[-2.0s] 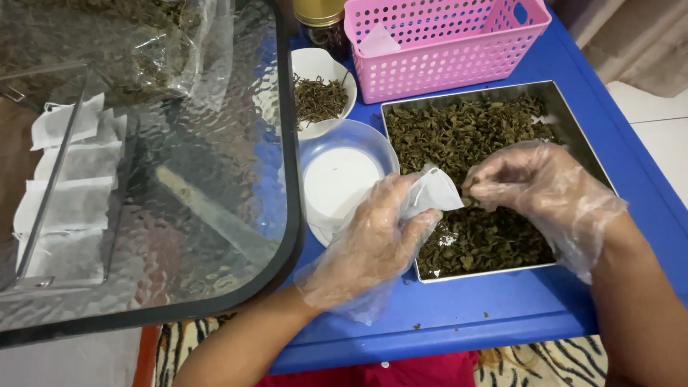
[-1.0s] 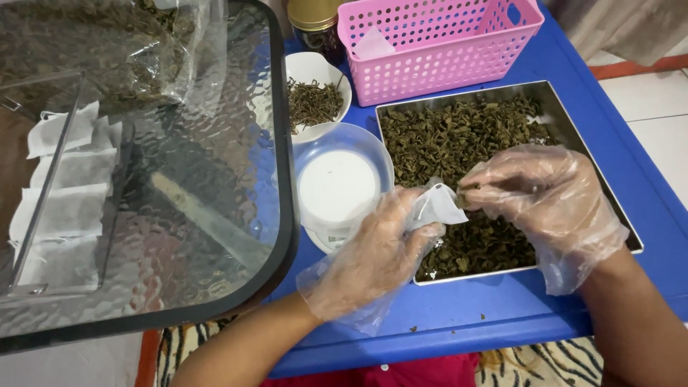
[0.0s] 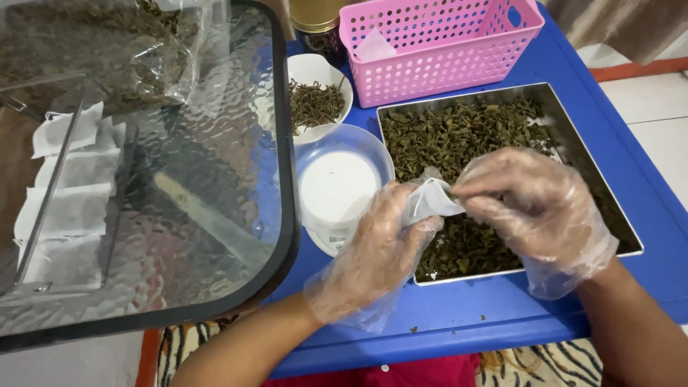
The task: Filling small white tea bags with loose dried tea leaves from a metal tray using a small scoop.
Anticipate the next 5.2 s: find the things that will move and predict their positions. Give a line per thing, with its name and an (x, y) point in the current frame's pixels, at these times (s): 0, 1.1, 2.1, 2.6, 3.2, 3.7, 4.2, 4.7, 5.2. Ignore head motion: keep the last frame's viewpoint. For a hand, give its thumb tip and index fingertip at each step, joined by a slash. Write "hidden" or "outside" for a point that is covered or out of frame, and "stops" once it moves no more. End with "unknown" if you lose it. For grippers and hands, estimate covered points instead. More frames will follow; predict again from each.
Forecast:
white drawstring tea bag: (433, 201) (439, 198) (438, 231) (438, 222) (437, 207) (434, 202) (434, 210) (434, 226) (434, 204)
left hand: (431, 219)/(432, 193) (438, 225)/(439, 191) (426, 218)/(430, 220) (433, 222)/(433, 210) (443, 231)/(438, 208) (437, 221)/(432, 202) (439, 225)/(440, 195) (424, 216)/(431, 218) (433, 225)/(430, 200)
right hand: (466, 201)/(458, 192) (466, 207)/(464, 191) (467, 215)/(450, 218) (467, 215)/(455, 214) (458, 210)/(457, 200) (458, 207)/(463, 182) (468, 215)/(477, 181) (455, 219)/(444, 218) (459, 208)/(457, 202)

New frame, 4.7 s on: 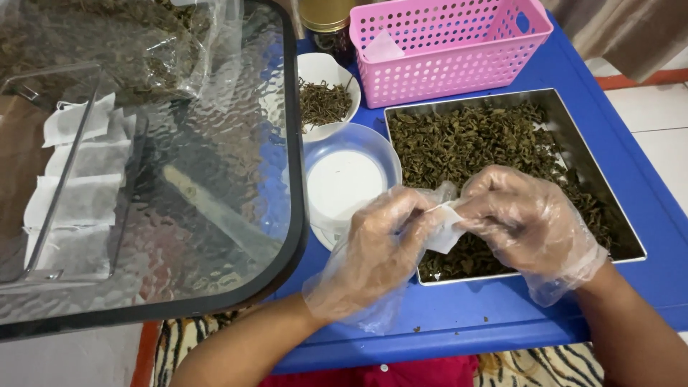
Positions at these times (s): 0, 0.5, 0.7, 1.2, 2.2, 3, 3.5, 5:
white drawstring tea bag: (444, 226) (444, 205) (448, 206) (449, 214) (468, 201) hidden hidden (343, 189)
left hand: (436, 215)/(441, 218) (445, 224)/(439, 201) (444, 221)/(440, 204) (441, 234)/(454, 209) (435, 231)/(442, 230) (258, 221)/(287, 196) (258, 208)/(292, 183) (265, 214)/(280, 182)
right hand: (464, 220)/(453, 219) (468, 209)/(467, 203) (467, 209)/(469, 186) (459, 216)/(466, 215) (488, 202)/(505, 185) (372, 171)/(347, 142) (484, 138)/(481, 114) (416, 159)/(397, 144)

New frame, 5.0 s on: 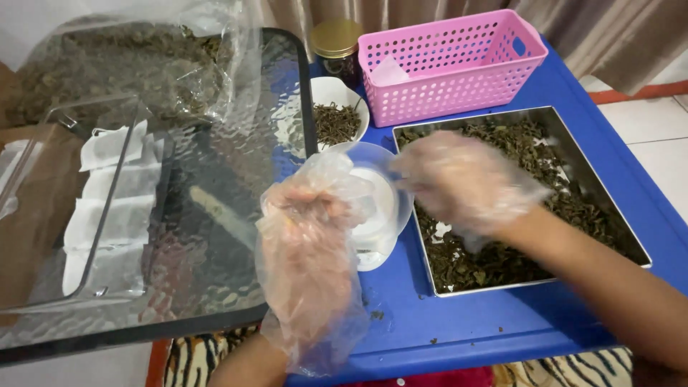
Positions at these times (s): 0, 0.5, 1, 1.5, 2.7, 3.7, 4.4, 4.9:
white drawstring tea bag: (371, 204) (391, 203) (411, 203) (432, 206) (420, 209) (74, 171) (111, 184) (111, 184)
left hand: (301, 228)/(312, 198) (309, 226)/(315, 192) (413, 217)/(400, 179) (425, 215)/(425, 203) (423, 221)/(419, 207) (424, 214)/(413, 222) (428, 221)/(414, 226) (314, 207)/(339, 174)
right hand: (430, 175)/(412, 161) (365, 190)/(348, 186) (430, 190)/(435, 183) (444, 209)/(434, 196) (449, 205)/(441, 192) (6, 139)/(22, 150) (125, 96)/(69, 120) (433, 24)/(434, 32)

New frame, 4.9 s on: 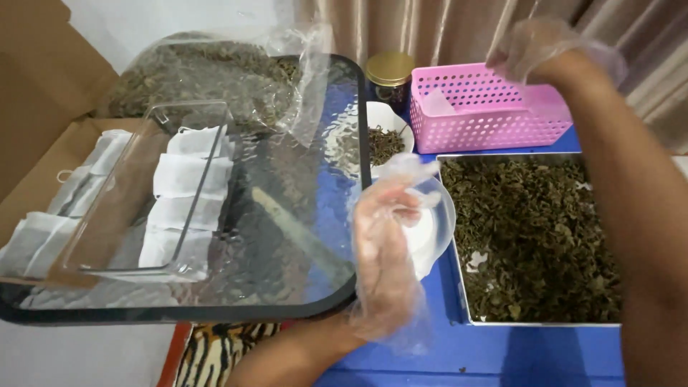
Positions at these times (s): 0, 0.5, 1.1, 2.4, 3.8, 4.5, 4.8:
white drawstring tea bag: (436, 103) (432, 110) (492, 135) (506, 203) (500, 213) stops
left hand: (395, 220)/(416, 193) (378, 229)/(391, 211) (441, 231)/(430, 185) (499, 241)/(505, 221) (494, 243)/(493, 234) (493, 242)/(491, 234) (484, 241)/(488, 234)
right hand: (492, 66)/(492, 73) (435, 122)/(445, 112) (511, 121)/(504, 118) (505, 229)/(517, 232) (496, 243)/(499, 233) stops

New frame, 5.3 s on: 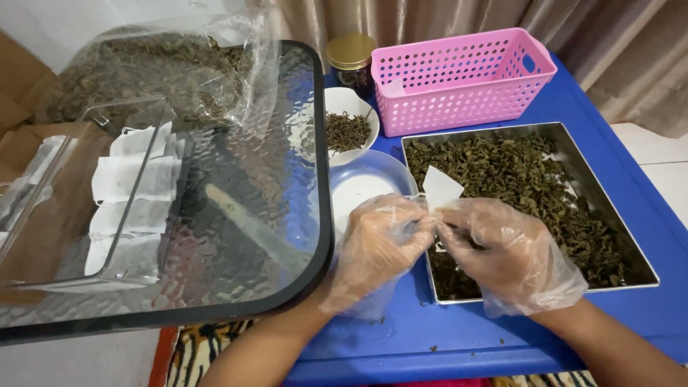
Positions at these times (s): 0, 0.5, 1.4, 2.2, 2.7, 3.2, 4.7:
white drawstring tea bag: (441, 188) (445, 187) (433, 203) (444, 223) (449, 220) stops
left hand: (430, 217)/(429, 213) (431, 219)/(435, 213) (427, 222)/(432, 221) (458, 241)/(449, 190) (423, 220)/(440, 209) (440, 221)/(440, 216) (439, 224)/(443, 213)
right hand: (440, 223)/(442, 212) (441, 224)/(446, 209) (456, 227)/(448, 215) (461, 228)/(459, 222) (478, 214)/(478, 207) (454, 263)/(456, 254) (515, 242)/(524, 231)

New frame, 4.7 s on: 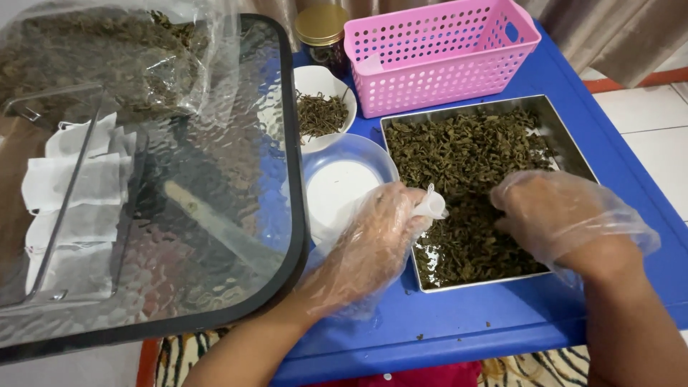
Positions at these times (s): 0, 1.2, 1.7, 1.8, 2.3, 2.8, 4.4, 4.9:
white drawstring tea bag: (430, 205) (429, 208) (431, 210) (432, 210) (435, 216) (430, 211) (437, 214) (439, 216)
pinch of dried tea leaves: hidden (475, 202) (485, 196) (485, 198) (459, 200) (446, 206) (442, 203) (443, 211)
left hand: (419, 214)/(423, 201) (422, 217)/(425, 209) (425, 217)/(427, 211) (425, 218)/(427, 212) (418, 227)/(432, 210) (429, 222)/(430, 205) (430, 208)/(427, 204) (429, 216)/(434, 217)
right hand: (499, 224)/(508, 212) (489, 204)/(475, 189) (500, 201)/(475, 184) (522, 206)/(480, 182) (467, 206)/(457, 188) (469, 215)/(459, 198) (470, 201)/(458, 200) (473, 216)/(459, 194)

